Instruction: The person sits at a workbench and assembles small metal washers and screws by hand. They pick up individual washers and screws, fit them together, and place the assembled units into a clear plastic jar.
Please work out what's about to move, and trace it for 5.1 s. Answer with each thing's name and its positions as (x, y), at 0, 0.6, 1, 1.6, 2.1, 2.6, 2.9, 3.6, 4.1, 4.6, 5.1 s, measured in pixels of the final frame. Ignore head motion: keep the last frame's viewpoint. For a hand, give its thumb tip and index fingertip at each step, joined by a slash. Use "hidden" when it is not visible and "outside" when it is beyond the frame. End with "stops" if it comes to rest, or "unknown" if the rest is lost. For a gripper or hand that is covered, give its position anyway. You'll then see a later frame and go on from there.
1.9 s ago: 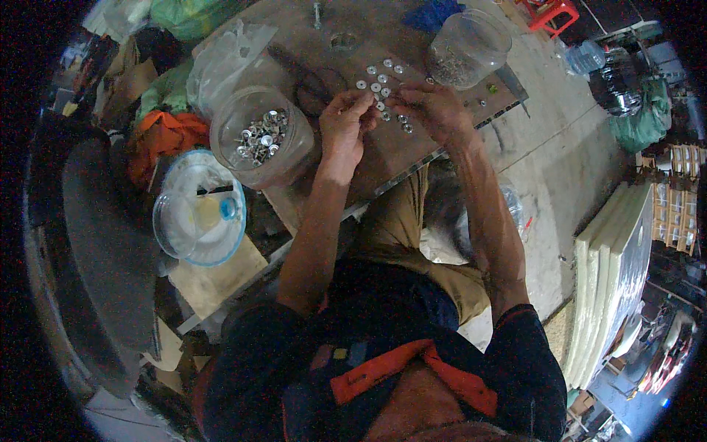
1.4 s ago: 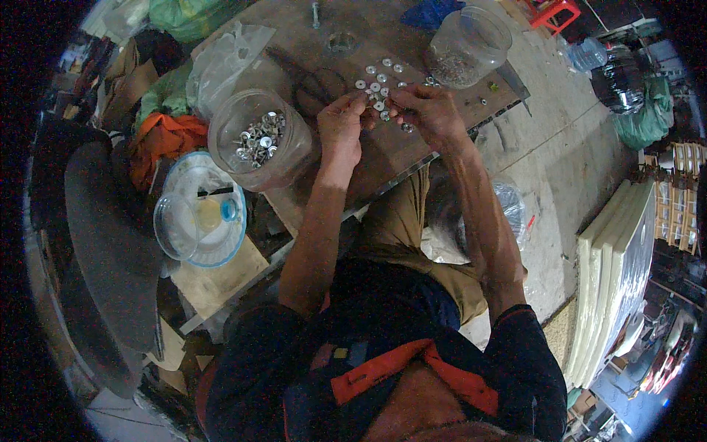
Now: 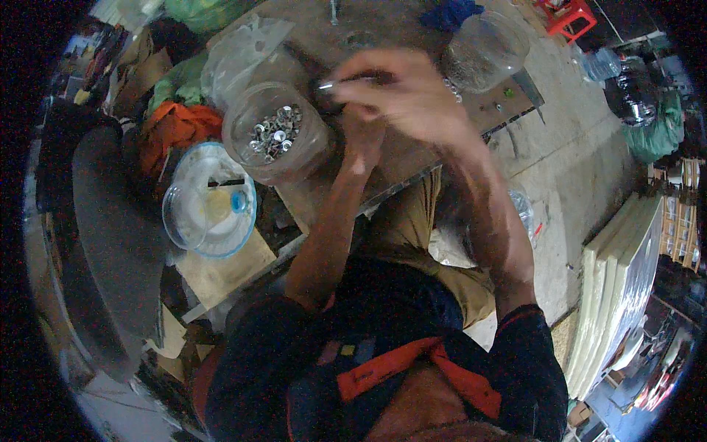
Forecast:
small metal washer: hidden (379, 102) (385, 100) (390, 99) (390, 93) hidden hidden hidden hidden hidden hidden
small metal screw: hidden hidden (401, 110) (396, 100) (392, 94) hidden hidden hidden hidden hidden hidden
small metal washer: hidden hidden hidden hidden hidden hidden (379, 97) (393, 98) (396, 86) hidden hidden
small metal screw: hidden hidden hidden hidden hidden hidden hidden (399, 100) (398, 86) hidden hidden
left hand: (381, 95)/(378, 86) (384, 108)/(389, 90) (381, 96)/(381, 91) (384, 97)/(382, 93) (388, 90)/(389, 88) (392, 105)/(382, 88) (387, 111)/(377, 98) (390, 102)/(390, 96) (392, 95)/(391, 95) (395, 115)/(389, 107) (398, 119)/(392, 106)
right hand: (350, 91)/(349, 80) (418, 92)/(410, 85) (412, 89)/(406, 86) (402, 94)/(397, 92) (399, 95)/(400, 92) (275, 85)/(273, 85) (404, 81)/(397, 79) (408, 99)/(403, 96) (400, 85)/(399, 83) (333, 87)/(326, 81) (422, 101)/(422, 102)

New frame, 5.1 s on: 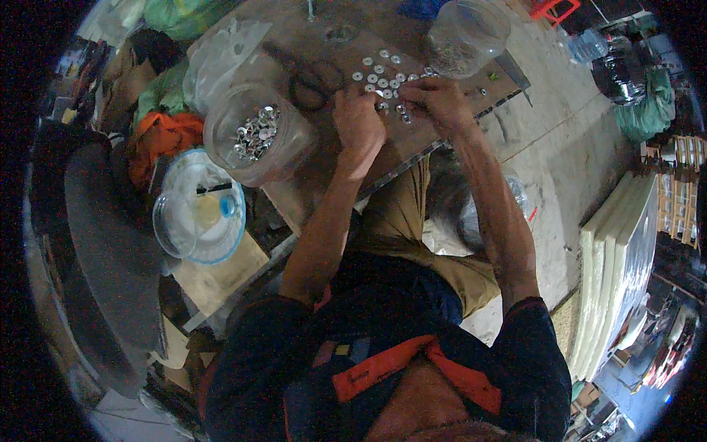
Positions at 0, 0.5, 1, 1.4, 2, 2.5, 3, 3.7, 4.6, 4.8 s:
small metal screw: hidden (397, 100) (390, 96) (386, 84) hidden hidden hidden hidden hidden hidden
small metal washer: hidden hidden hidden hidden hidden (382, 83) (382, 85) (371, 60) hidden hidden
small metal screw: hidden hidden hidden hidden hidden (388, 88) (385, 88) (375, 62) hidden hidden
left hand: (382, 110)/(375, 99) (386, 109)/(381, 100) (383, 96)/(381, 89) (374, 90)/(376, 88) (377, 103)/(373, 93) (374, 86)/(373, 79) (376, 90)/(374, 81) (360, 83)/(361, 76) (378, 101)/(372, 94) (382, 95)/(379, 89)
right hand: (405, 91)/(405, 92) (404, 99)/(402, 96) (398, 96)/(398, 91) (390, 87)/(390, 80) (381, 65)/(376, 63) (396, 89)/(392, 87) (393, 92)/(390, 87) (372, 68)/(374, 63) (413, 84)/(408, 83) (407, 88)/(404, 85)

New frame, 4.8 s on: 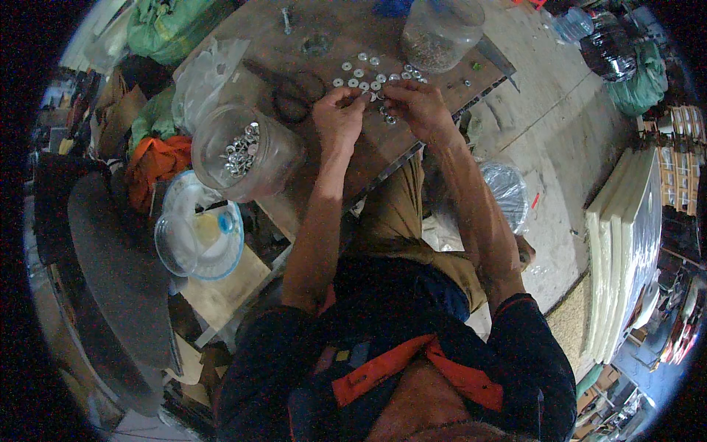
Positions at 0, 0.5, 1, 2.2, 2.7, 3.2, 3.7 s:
left hand: (365, 99)/(361, 93) (366, 93)/(364, 88) (362, 93)/(363, 86) (367, 93)/(362, 87) (363, 91)/(366, 87) (377, 100)/(368, 89) (382, 85)/(380, 77)
right hand: (388, 88)/(385, 86) (380, 94)/(377, 88) (379, 89)/(379, 87) (391, 83)/(385, 79) (376, 87)/(375, 85) (242, 127)/(243, 108) (396, 72)/(380, 60)

